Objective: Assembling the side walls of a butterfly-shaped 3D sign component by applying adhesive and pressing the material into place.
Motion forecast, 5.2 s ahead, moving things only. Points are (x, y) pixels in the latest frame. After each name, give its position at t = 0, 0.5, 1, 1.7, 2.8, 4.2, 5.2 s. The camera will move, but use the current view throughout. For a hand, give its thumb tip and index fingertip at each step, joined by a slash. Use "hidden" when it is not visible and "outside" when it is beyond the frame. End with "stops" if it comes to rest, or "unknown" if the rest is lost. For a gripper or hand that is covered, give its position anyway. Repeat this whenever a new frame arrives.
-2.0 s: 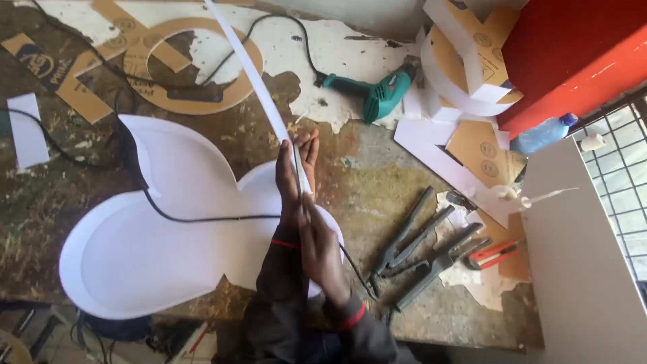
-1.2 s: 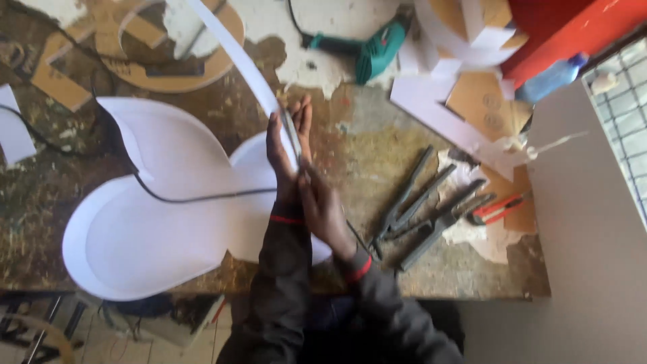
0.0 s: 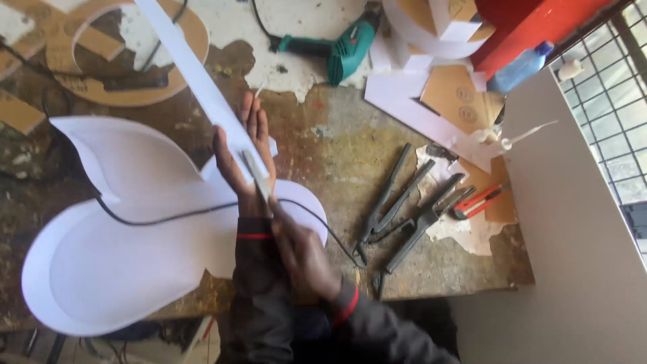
long white plastic strip: (202, 86) (206, 85) (223, 97) (224, 100) (241, 105) (166, 85) (235, 92)
flat metal file: (261, 187) (263, 183) (256, 176) (268, 159) (276, 177) (259, 69) (332, 172)
black corded hair straightener: (394, 197) (394, 197) (394, 197) (394, 197) (394, 197) (295, 94) (171, 110)
left hand: (218, 128)/(238, 101) (216, 127)/(234, 96) (224, 126)/(244, 95) (237, 131)/(250, 112) (254, 117)/(260, 115) (175, 104)/(188, 99) (264, 110)/(252, 100)
right hand: (276, 228)/(271, 197) (278, 234)/(275, 201) (270, 225)/(264, 195) (281, 198)/(273, 176) (281, 188)/(274, 168) (230, 43)/(234, 6) (324, 161)/(318, 158)

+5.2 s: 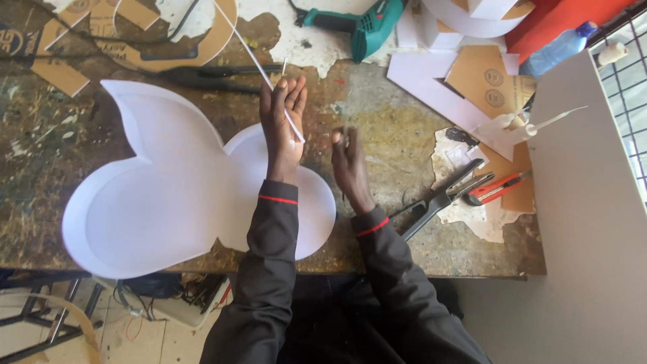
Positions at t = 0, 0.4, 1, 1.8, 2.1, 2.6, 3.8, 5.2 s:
long white plastic strip: (257, 63) (263, 71) (245, 72) (231, 62) (234, 64) (238, 66) (254, 83) (249, 74)
flat metal file: (346, 147) (314, 146) (284, 141) (269, 146) (269, 140) (270, 149) (278, 139) (291, 158)
left hand: (283, 82)/(273, 72) (289, 89)/(273, 81) (251, 91)/(268, 80) (233, 90)/(255, 65) (235, 90)/(256, 63) (238, 95)/(256, 69) (260, 94)/(250, 73) (259, 87)/(246, 74)
right hand: (339, 135)/(334, 132) (323, 169)/(314, 151) (288, 177)/(290, 154) (278, 186)/(279, 162) (279, 179)/(277, 155) (276, 187)/(276, 163) (288, 170)/(286, 152) (295, 174)/(292, 156)

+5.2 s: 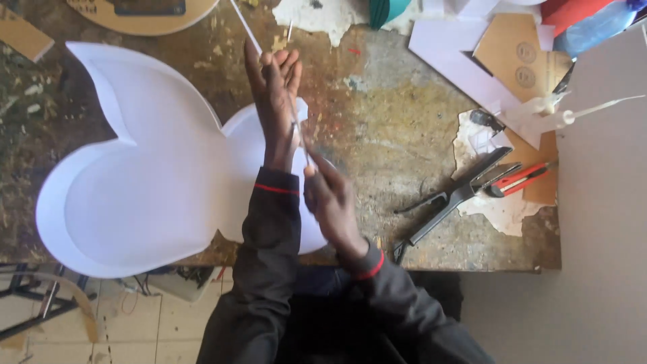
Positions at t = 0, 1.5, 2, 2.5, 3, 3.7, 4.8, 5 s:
long white plastic strip: (253, 40) (256, 43) (247, 47) (249, 40) (254, 44) (246, 41) (239, 26) (257, 33)
flat metal file: (303, 147) (296, 134) (281, 119) (282, 113) (290, 122) (281, 125) (281, 127) (289, 114)
left hand: (266, 58)/(248, 39) (263, 62)/(252, 42) (253, 62)/(254, 53) (255, 57)/(249, 45) (253, 69)/(250, 54) (247, 60)/(239, 43) (252, 66)/(238, 38) (263, 65)/(256, 41)
right hand: (309, 166)/(303, 143) (302, 160)/(295, 136) (292, 151)/(287, 123) (292, 138)/(286, 111) (295, 148)/(286, 129) (298, 165)/(287, 139) (292, 162)/(285, 142) (295, 137)/(289, 115)

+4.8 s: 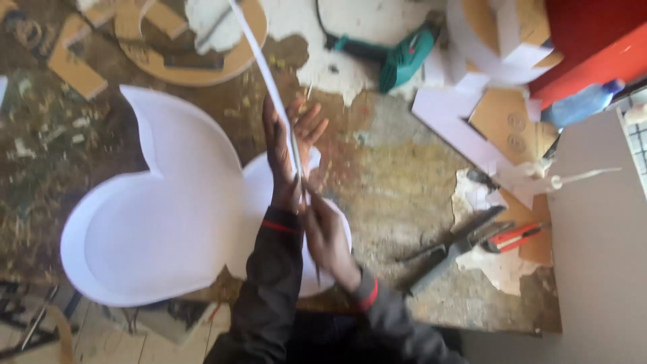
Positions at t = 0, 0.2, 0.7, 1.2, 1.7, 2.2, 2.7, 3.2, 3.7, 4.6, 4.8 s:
long white plastic strip: (271, 86) (285, 92) (286, 98) (280, 94) (278, 95) (270, 85) (267, 95) (269, 89) (266, 93) (263, 88) (256, 80)
flat metal file: (298, 172) (305, 160) (307, 171) (307, 176) (298, 162) (297, 160) (293, 171) (294, 174) (299, 184) (292, 179) (295, 178)
left hand: (278, 118)/(268, 95) (288, 118)/(282, 97) (288, 117)/(282, 97) (283, 115)/(276, 101) (274, 114)/(276, 96) (282, 115)/(270, 97) (276, 122)/(267, 100) (275, 116)/(265, 95) (274, 119)/(263, 97) (276, 122)/(257, 96) (273, 123)/(256, 96)
right hand: (305, 203)/(300, 185) (310, 181)/(306, 161) (311, 189)/(305, 166) (311, 184)/(307, 162) (301, 191)/(301, 168) (302, 181)/(299, 157) (298, 205)/(298, 180) (297, 210)/(295, 182) (307, 218)/(303, 192) (295, 219)/(296, 187) (297, 216)/(295, 180)

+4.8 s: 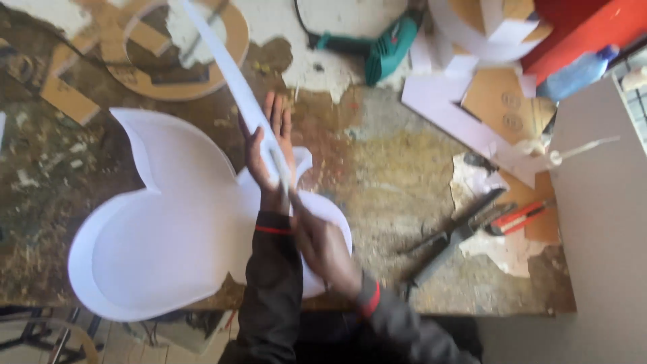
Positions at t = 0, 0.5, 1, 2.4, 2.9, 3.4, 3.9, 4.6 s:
long white plastic strip: (239, 89) (239, 92) (232, 85) (244, 94) (244, 91) (251, 101) (240, 99) (233, 99)
flat metal file: (285, 182) (281, 155) (287, 178) (290, 187) (289, 179) (284, 163) (280, 166) (271, 172)
left hand: (260, 129)/(240, 104) (262, 131)/(239, 104) (263, 132)/(240, 111) (264, 120)/(243, 102) (265, 121)/(245, 105) (264, 124)/(248, 105) (255, 127)/(237, 106) (242, 127)/(234, 100)
right hand: (291, 219)/(286, 183) (287, 191)/(283, 163) (290, 211)/(287, 187) (295, 213)/(290, 191) (297, 207)/(294, 187) (289, 194)/(290, 167) (288, 201)/(285, 178) (287, 210)/(283, 217)

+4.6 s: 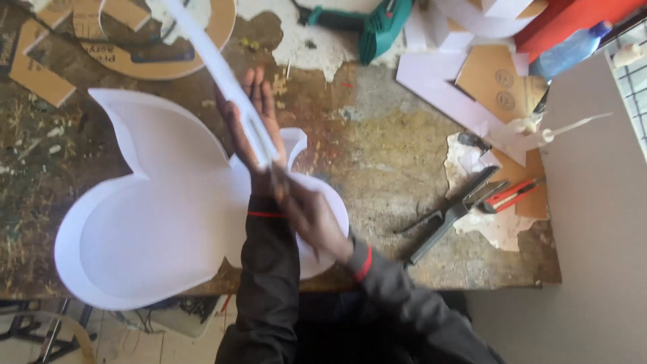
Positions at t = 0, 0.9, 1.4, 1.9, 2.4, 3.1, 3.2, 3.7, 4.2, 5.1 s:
long white plastic strip: (222, 76) (229, 82) (241, 84) (244, 85) (239, 87) (305, 122) (314, 127) (395, 116) (395, 116) (287, 85)
flat metal file: (266, 154) (275, 165) (276, 157) (274, 140) (290, 173) (327, 164) (329, 168) (344, 172) (360, 176) (335, 187)
left hand: (233, 106)/(223, 78) (235, 104)/(222, 79) (242, 103)/(221, 79) (251, 110)/(229, 86) (252, 101)/(233, 81) unknown
right hand: (284, 193)/(279, 200) (291, 206)/(285, 176) (287, 193)/(282, 166) (286, 184)/(280, 155) (305, 214)/(301, 186) (326, 200)/(336, 173) (330, 201)/(335, 177) (381, 206)/(382, 157) (573, 229)/(541, 162) (346, 214)/(344, 193)

